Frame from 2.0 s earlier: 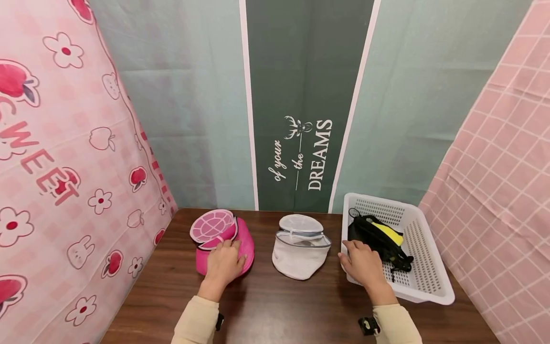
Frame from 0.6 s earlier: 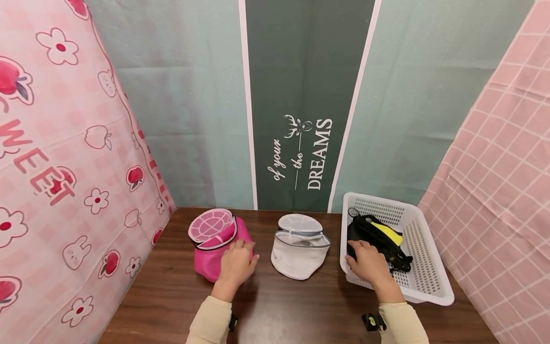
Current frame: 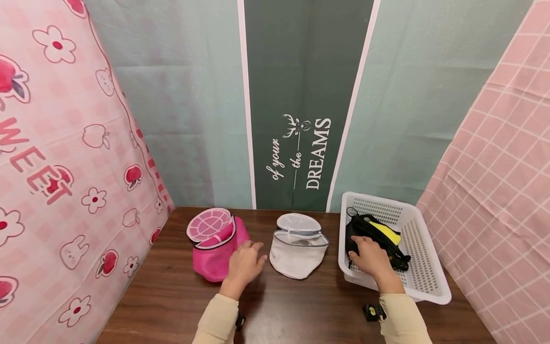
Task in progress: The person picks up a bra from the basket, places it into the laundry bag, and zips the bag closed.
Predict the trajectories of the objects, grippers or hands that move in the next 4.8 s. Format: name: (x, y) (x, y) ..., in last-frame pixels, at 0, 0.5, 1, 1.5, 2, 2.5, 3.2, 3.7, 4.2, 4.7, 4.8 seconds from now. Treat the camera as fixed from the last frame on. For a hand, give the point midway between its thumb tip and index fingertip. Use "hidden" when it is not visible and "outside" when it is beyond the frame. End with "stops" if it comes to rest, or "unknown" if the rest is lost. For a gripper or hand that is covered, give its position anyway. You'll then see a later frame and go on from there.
black bra: (370, 233) (370, 233) (370, 233) (370, 233) (370, 233) (370, 233) (370, 233) (370, 233) (358, 236) stops
left hand: (268, 254) (275, 253) (277, 254) (278, 252) (279, 252) (282, 249) (287, 249) (289, 248) (290, 246) stops
right hand: (359, 247) (361, 243) (365, 243) (368, 243) (372, 242) (373, 241) (376, 239) (380, 238) stops

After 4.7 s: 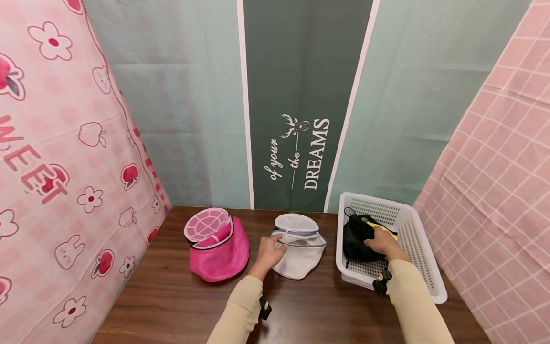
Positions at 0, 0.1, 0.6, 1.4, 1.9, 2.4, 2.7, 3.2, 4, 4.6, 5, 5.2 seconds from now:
black bra: (360, 237) (360, 237) (360, 237) (359, 239) (360, 239) (361, 240) (362, 242) (363, 243) (362, 248) (366, 252) stops
right hand: (379, 237) (379, 238) (378, 235) (376, 235) (381, 235) (381, 241) (381, 242) (380, 240) (380, 244) (387, 249) stops

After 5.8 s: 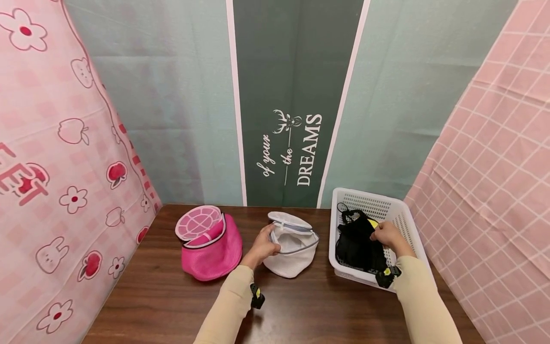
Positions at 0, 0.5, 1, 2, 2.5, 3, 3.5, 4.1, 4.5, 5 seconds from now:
black bra: (360, 243) (361, 237) (360, 230) (357, 215) (354, 208) (347, 201) (342, 194) (334, 189) (328, 188) (316, 193)
right hand: (385, 240) (388, 236) (390, 230) (388, 214) (384, 207) (377, 200) (372, 195) (364, 189) (357, 188) (345, 193)

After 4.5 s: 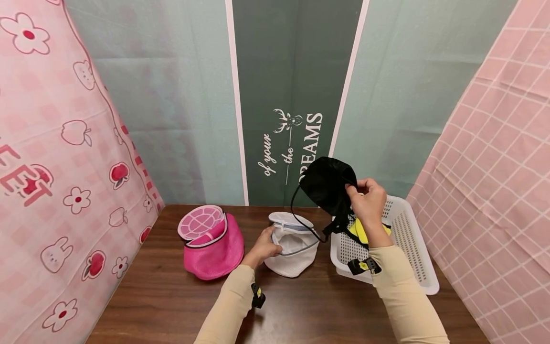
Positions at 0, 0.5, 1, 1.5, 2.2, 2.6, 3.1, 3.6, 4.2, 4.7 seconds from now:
black bra: (328, 186) (317, 192) (309, 198) (307, 203) (306, 210) (306, 216) (306, 224) (301, 231) (296, 237) (297, 243)
white mesh laundry bag: (291, 247) (292, 247) (291, 249) (292, 250) (291, 251) (292, 253) (291, 256) (291, 257) stops
right hand: (358, 186) (345, 192) (336, 199) (333, 210) (333, 215) (334, 218) (333, 220) (323, 220) (312, 231) (312, 238)

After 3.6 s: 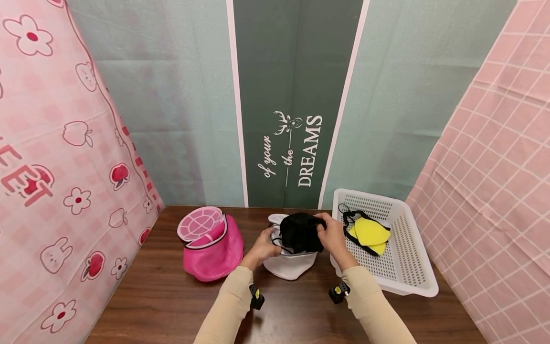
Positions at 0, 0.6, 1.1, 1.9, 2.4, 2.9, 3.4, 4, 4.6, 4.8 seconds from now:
black bra: (301, 232) (296, 238) (296, 245) (291, 239) (290, 236) (289, 235) (287, 236) (288, 236) (292, 240) (293, 241)
right hand: (323, 221) (312, 232) (312, 240) (307, 235) (304, 234) (303, 232) (296, 244) (294, 248) (300, 238) (303, 235)

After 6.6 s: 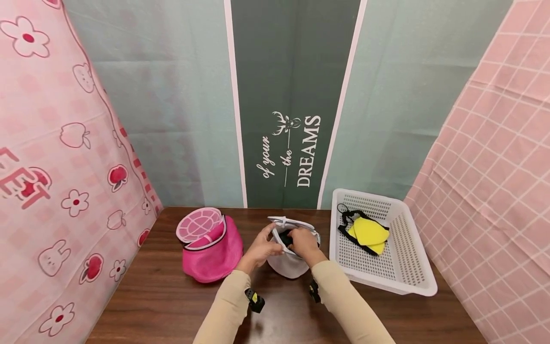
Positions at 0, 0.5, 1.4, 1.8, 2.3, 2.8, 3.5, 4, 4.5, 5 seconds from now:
black bra: (286, 240) (286, 244) (294, 245) (294, 245) (294, 245) (294, 245) (299, 246) (303, 247) stops
left hand: (284, 238) (281, 241) (279, 241) (278, 241) (277, 239) (281, 234) (302, 239) (307, 248) (307, 256) (306, 259)
right hand: (295, 244) (294, 242) (323, 236) (324, 240) (320, 237) stops

